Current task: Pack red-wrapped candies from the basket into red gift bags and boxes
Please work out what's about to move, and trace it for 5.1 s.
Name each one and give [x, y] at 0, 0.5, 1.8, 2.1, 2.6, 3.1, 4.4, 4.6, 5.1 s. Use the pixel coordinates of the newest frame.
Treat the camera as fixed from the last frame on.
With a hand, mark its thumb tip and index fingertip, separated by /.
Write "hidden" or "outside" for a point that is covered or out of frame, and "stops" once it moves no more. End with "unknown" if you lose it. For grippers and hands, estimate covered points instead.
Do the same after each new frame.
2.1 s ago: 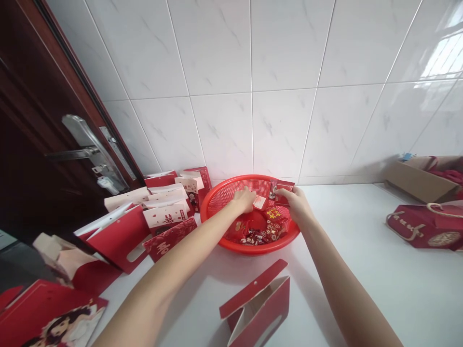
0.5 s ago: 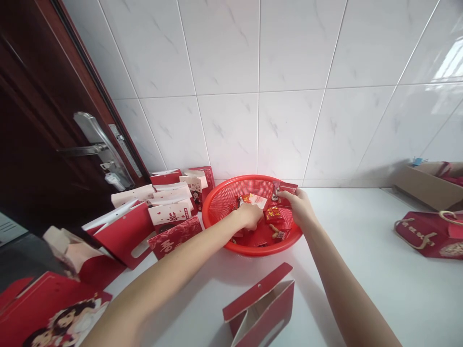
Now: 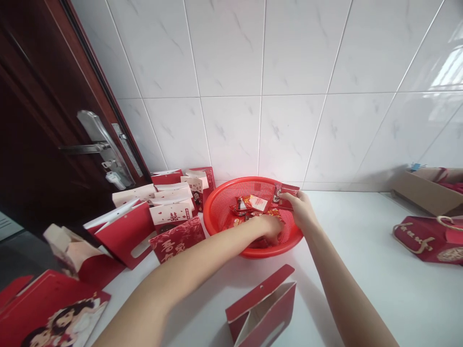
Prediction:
bunch of red-wrapped candies: [286, 194] [286, 194] [274, 202] [275, 202] [274, 202] [268, 203] [274, 260] [275, 264] [278, 257]
left hand: [274, 247]/[275, 247] [264, 214]/[249, 212] [258, 199]/[250, 205] [259, 205]/[256, 206] [260, 221]/[257, 215] [265, 204]/[260, 208] [248, 275]/[246, 287] [253, 283]/[255, 288] [250, 280]/[252, 277]
right hand: [279, 194]/[281, 194] [278, 194]/[281, 195] [266, 205]/[267, 204] [266, 203]/[266, 203] [264, 206]/[265, 205] [258, 212]/[263, 207] [269, 273]/[262, 273] [273, 278]/[264, 279] [268, 273]/[263, 275]

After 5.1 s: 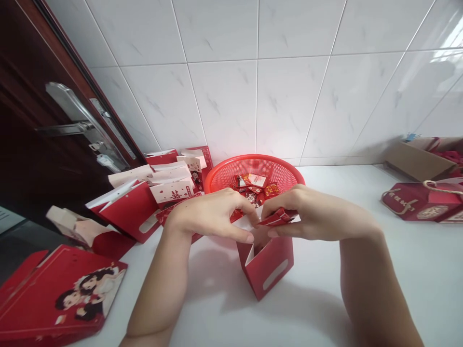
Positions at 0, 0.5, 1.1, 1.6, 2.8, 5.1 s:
bunch of red-wrapped candies: [278, 219] [255, 216] [253, 231] [269, 240] hidden hidden
red candy with gold print: hidden hidden hidden hidden [251, 198] [275, 224]
left hand: [253, 239]/[255, 238] [254, 240]/[246, 228] [247, 240]/[251, 237] [248, 243]/[260, 230] [252, 157]/[275, 156] [280, 236]/[269, 244]
right hand: [269, 232]/[265, 234] [261, 223]/[255, 219] [260, 235]/[246, 223] [275, 239]/[256, 252] [256, 207]/[256, 194] [283, 219]/[273, 226]

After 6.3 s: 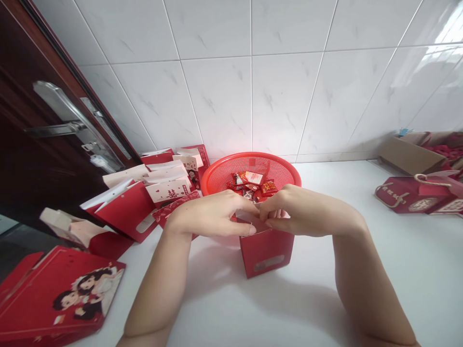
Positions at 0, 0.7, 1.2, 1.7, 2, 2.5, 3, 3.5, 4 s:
red gift bag with clear window: [267, 248] [257, 224] [259, 217] [271, 203] [271, 203] [268, 207] [270, 209] [265, 210] [263, 211]
left hand: [249, 227]/[264, 236] [229, 177]/[243, 184] [232, 173]/[245, 181] [248, 163]/[252, 154] [249, 164]/[252, 157] [248, 165]/[246, 156] [246, 165]/[245, 153] [239, 165]/[243, 160] [243, 169]/[249, 167]
right hand: [276, 220]/[274, 233] [272, 202]/[265, 178] [268, 177]/[277, 182] [283, 156]/[296, 168] [284, 155]/[292, 167] [282, 156]/[284, 165] [286, 157]/[278, 146] [281, 161]/[278, 163] [274, 161]/[267, 166]

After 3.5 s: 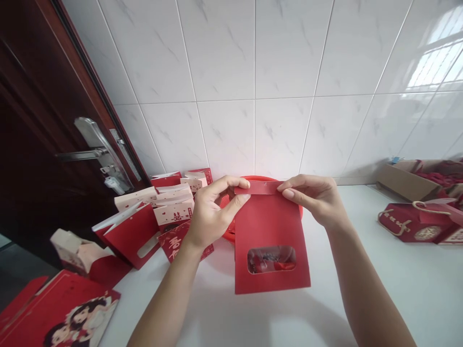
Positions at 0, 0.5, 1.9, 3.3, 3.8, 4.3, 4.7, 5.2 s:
red gift bag with clear window: [270, 237] [268, 238] [263, 239] hidden [379, 224] stops
red floral gift bag with gold characters: [174, 242] [174, 242] [174, 242] [174, 242] [174, 242] [174, 242] [161, 266] [175, 302]
left hand: [246, 193]/[250, 190] [249, 196]/[254, 195] [260, 193]/[255, 207] [242, 195]/[248, 195] [161, 183]/[165, 180] unknown
right hand: [282, 191]/[280, 193] [276, 191]/[270, 195] [276, 193]/[276, 204] unknown

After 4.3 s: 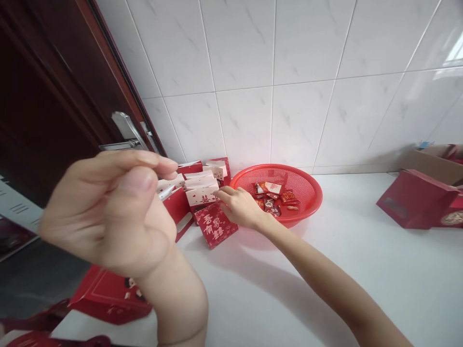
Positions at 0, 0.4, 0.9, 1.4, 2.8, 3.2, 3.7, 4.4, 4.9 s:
red floral gift bag with gold characters: [216, 224] [215, 226] [249, 242] [271, 253] [267, 243] [267, 248] [251, 236] [212, 223] [210, 216]
red gift box with bride and groom picture: [112, 291] [112, 291] [112, 291] [112, 291] [112, 291] [112, 291] [112, 291] [124, 287] [248, 250]
right hand: [226, 202]/[215, 198] [221, 206]/[216, 212] [265, 213]/[257, 219] [276, 225]/[267, 230] [289, 225]/[291, 230] [277, 226]/[295, 230] [263, 212]/[278, 222] [218, 200]/[219, 208] [239, 194]/[237, 201]

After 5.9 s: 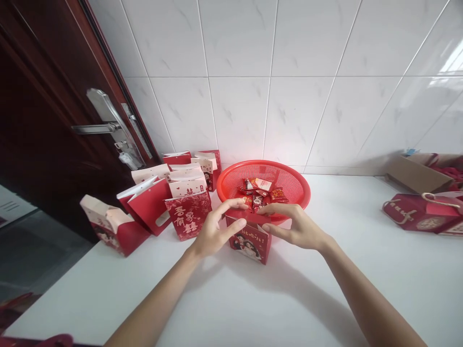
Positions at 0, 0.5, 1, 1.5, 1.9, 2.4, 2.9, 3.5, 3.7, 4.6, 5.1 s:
red gift box with bride and groom picture: [250, 237] [249, 243] [256, 259] [257, 259] [259, 257] [254, 257] stops
dark red wrapped candy: hidden hidden hidden hidden hidden hidden [266, 208] [263, 188] [265, 183] [253, 207] [263, 184]
left hand: [245, 219]/[246, 206] [246, 228]/[244, 210] [242, 229]/[250, 235] [247, 232]/[254, 223] [249, 238]/[260, 230] [249, 193]/[250, 193] [261, 220]/[262, 207] [265, 198]/[262, 195] [267, 192]/[266, 187] [254, 220]/[250, 212] [274, 194]/[269, 189]
right hand: [263, 227]/[257, 218] [265, 214]/[268, 229] [271, 221]/[273, 235] [277, 222]/[270, 231] [282, 227]/[273, 214] [284, 225]/[274, 217] [285, 225]/[276, 219] [283, 227]/[272, 224] [284, 226]/[274, 222] [284, 227]/[273, 222] [287, 224]/[277, 220]

